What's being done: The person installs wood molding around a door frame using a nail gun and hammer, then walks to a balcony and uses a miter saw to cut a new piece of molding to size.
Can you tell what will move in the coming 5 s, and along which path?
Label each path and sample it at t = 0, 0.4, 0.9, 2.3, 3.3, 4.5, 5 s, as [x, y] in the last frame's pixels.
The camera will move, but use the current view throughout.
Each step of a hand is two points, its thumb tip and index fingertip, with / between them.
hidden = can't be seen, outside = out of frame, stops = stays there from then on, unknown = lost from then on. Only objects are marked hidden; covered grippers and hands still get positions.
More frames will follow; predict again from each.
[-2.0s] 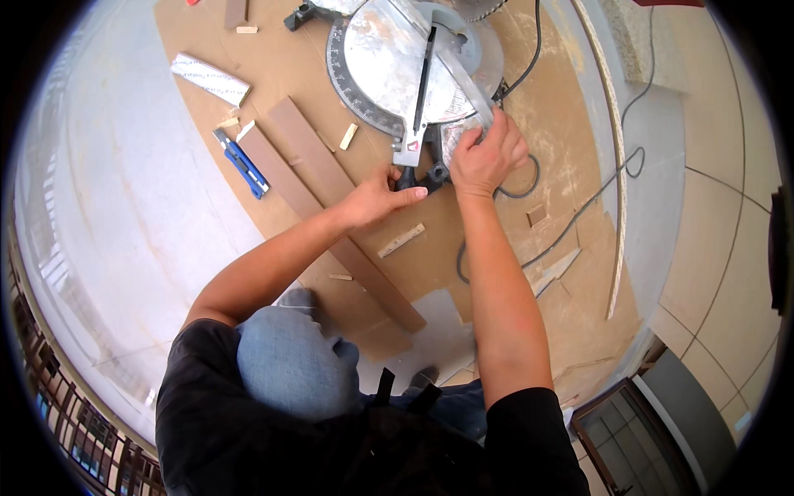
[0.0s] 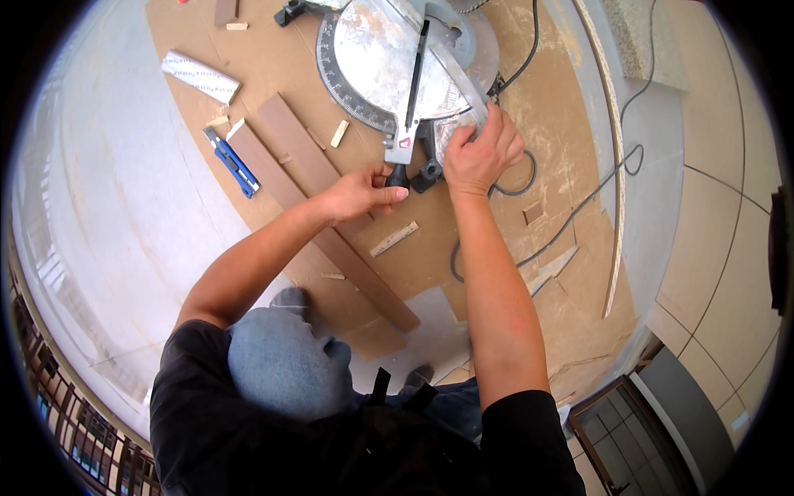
red and silver miter saw: [409, 56] [416, 57] [408, 57] [412, 58] [417, 22] stops
long brown molding strip: hidden hidden hidden hidden [460, 303] [417, 327] [511, 272]
left hand: [404, 177]/[405, 178] [406, 190]/[393, 174] [401, 181]/[403, 174] [405, 182]/[390, 177] [459, 266]/[468, 257] [401, 165]/[369, 169] [451, 177]/[480, 152]
right hand: [473, 127]/[490, 103] [475, 127]/[491, 103] [475, 128]/[491, 104] [483, 248]/[511, 236] [451, 330]/[460, 326] [422, 361]/[429, 350] [520, 319]/[529, 311]

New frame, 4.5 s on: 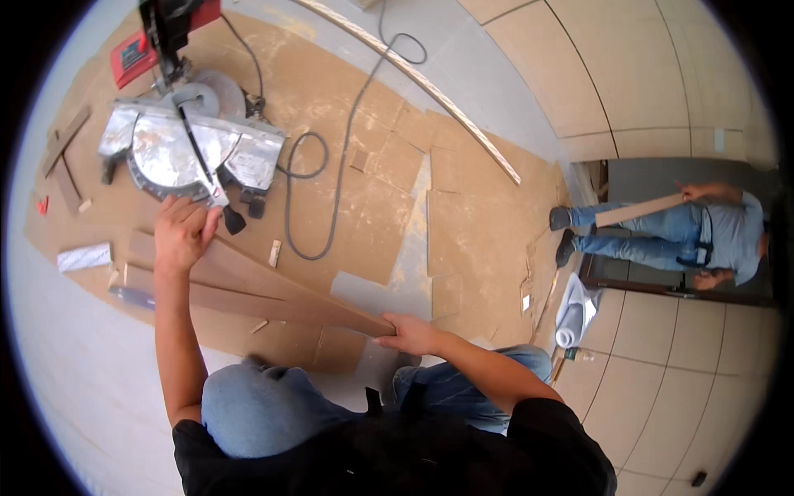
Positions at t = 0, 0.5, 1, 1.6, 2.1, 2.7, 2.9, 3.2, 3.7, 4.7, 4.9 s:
long brown molding strip: [335, 312] [369, 216] [354, 178] [282, 140] [273, 140] [264, 142] [265, 138] [374, 173] [367, 175] [346, 167] [346, 165]
left hand: [221, 208]/[205, 226] [260, 189]/[263, 157] [270, 146]/[269, 124] [268, 141]/[273, 104] [259, 132]/[261, 123] [250, 136]/[260, 115] [249, 138]/[258, 116] [249, 144]/[254, 123] [247, 146]/[250, 130] [247, 139]/[252, 129] [254, 140]/[264, 121]
right hand: [378, 340]/[379, 329] [424, 246]/[428, 235] [417, 218]/[418, 207] [273, 147]/[268, 124] [271, 143]/[271, 130] [267, 146]/[267, 130] [268, 146]/[268, 133] [262, 148]/[263, 137] [257, 149]/[259, 141] [269, 145]/[270, 136] [268, 147]/[269, 137]

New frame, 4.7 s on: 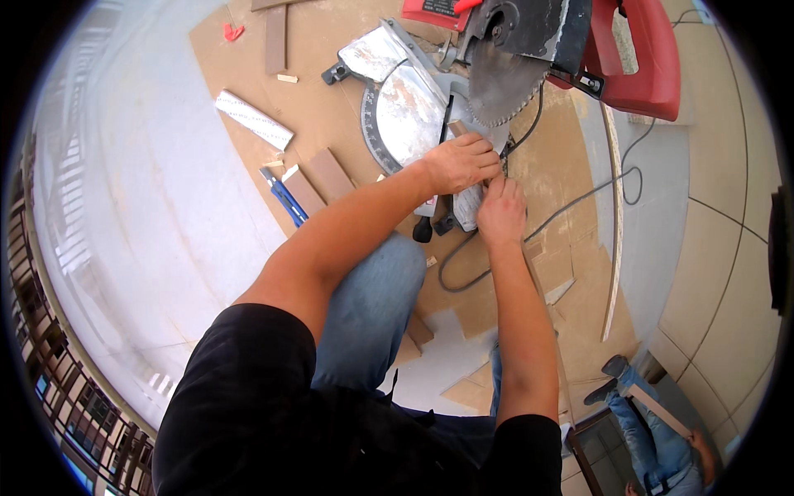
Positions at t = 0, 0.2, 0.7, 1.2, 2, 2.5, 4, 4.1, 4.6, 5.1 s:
red and silver miter saw: [447, 93] [447, 93] [459, 97] [486, 142] [487, 163] [479, 164] [471, 166] [471, 167] [493, 221] [440, 130]
long brown molding strip: [531, 267] [534, 270] [530, 274] [533, 273] [533, 278] [535, 274] [536, 278] stops
left hand: [484, 174]/[493, 170] [494, 195]/[512, 186] [671, 16]/[639, 3] [666, 120]/[637, 50] [669, 218]/[666, 165] [663, 225]/[658, 168] [647, 233]/[654, 181] [646, 238]/[654, 183] [608, 229]/[629, 180] [531, 248]/[549, 208]
right hand: [493, 187]/[499, 180] [491, 188]/[498, 181] [490, 186]/[498, 169] [490, 185]/[497, 171] [483, 182]/[491, 168] [482, 180]/[488, 171] stops

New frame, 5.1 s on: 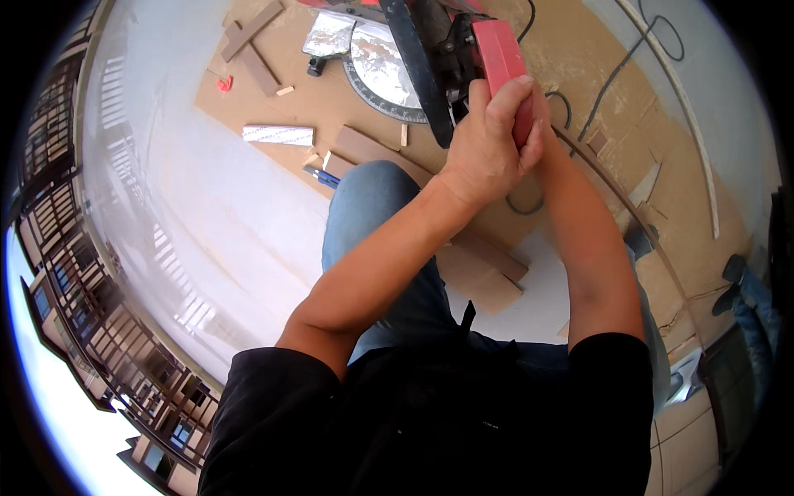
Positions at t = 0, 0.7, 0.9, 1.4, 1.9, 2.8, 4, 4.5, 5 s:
red and silver miter saw: [428, 62] [420, 39] stops
long brown molding strip: [602, 174] [506, 76] [505, 72] [515, 72] [514, 225] [419, 226] [406, 213] [423, 198] [387, 223]
medium brown molding strip: [478, 244] [478, 244] [478, 244] [478, 244] [368, 238] [377, 234] [366, 229] [364, 237] [404, 213]
left hand: [540, 123]/[515, 66] [277, 62]/[281, 54] [328, 178]/[314, 177] [363, 162]/[325, 150] [330, 186]/[333, 166] [315, 189]/[321, 172] [326, 177]/[331, 172] [316, 193]/[326, 173] [321, 201]/[310, 180]
right hand: [488, 90]/[488, 76] [511, 89]/[517, 74] [511, 90]/[516, 72] [523, 87]/[538, 62] [531, 254]/[539, 246] [477, 256]/[484, 238] [438, 230]/[438, 213] [434, 232]/[440, 208] [436, 260]/[433, 211]

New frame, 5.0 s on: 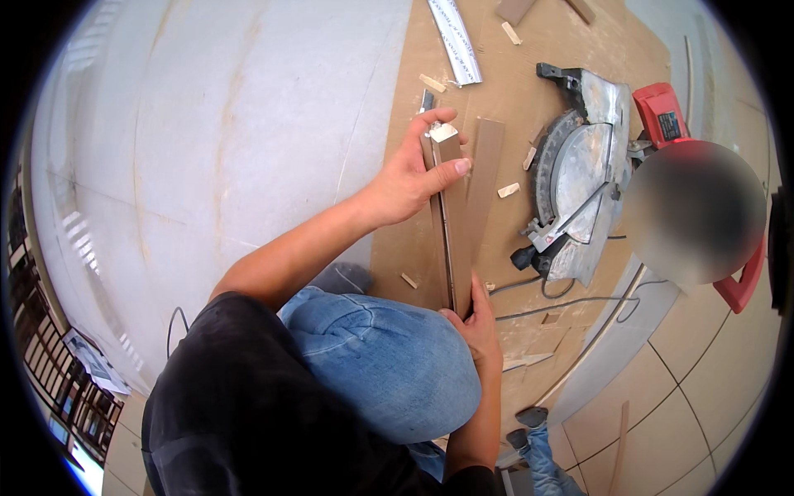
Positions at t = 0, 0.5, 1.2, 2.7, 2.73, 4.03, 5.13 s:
long brown molding strip: [459, 248] [460, 252] [460, 242] [469, 239] [471, 242] [470, 226] [512, 237]
medium brown molding strip: [439, 236] [453, 255] [455, 256] [460, 254] [463, 259] [454, 219] hidden
left hand: [466, 163]/[452, 114] [470, 162]/[443, 120] [475, 175]/[453, 128] [490, 194]/[472, 179] [493, 198]/[474, 183] [484, 247]/[482, 218] [488, 121]/[493, 87]
right hand: [440, 311]/[467, 266] [437, 307]/[463, 270] [445, 316]/[467, 278] [455, 342]/[473, 325] [456, 344]/[475, 327] [454, 359]/[470, 349] [474, 375]/[480, 364]

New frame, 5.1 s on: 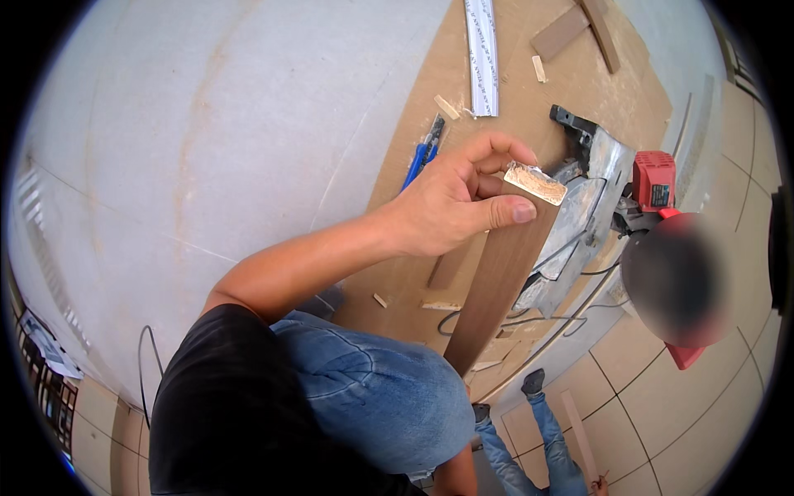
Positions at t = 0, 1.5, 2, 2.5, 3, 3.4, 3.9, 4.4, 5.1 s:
long brown molding strip: [494, 279] [466, 281] [458, 277] [462, 281] [450, 272] [448, 271] [436, 268] [422, 263] [427, 266]
medium brown molding strip: hidden [491, 278] [491, 281] [484, 277] [464, 275] [462, 274] [451, 271] [437, 261] [448, 266]
short brown molding piece: [449, 267] [449, 267] [449, 267] [449, 267] [449, 267] [449, 267] [449, 267] [449, 267] [483, 232]
left hand: [528, 209]/[536, 162] [522, 244]/[516, 186] [512, 249]/[517, 185] [509, 252]/[508, 182] [497, 243]/[506, 187] [499, 249]/[509, 193] [488, 233]/[493, 179] [480, 202]/[461, 174] [474, 210]/[458, 176]
right hand: [433, 387]/[439, 375] [448, 382]/[448, 365] [454, 381]/[467, 372] [443, 378]/[443, 366] [417, 374]/[436, 360] [416, 373]/[431, 361] [413, 370]/[430, 355] [409, 361]/[427, 344] [457, 234]/[474, 227]

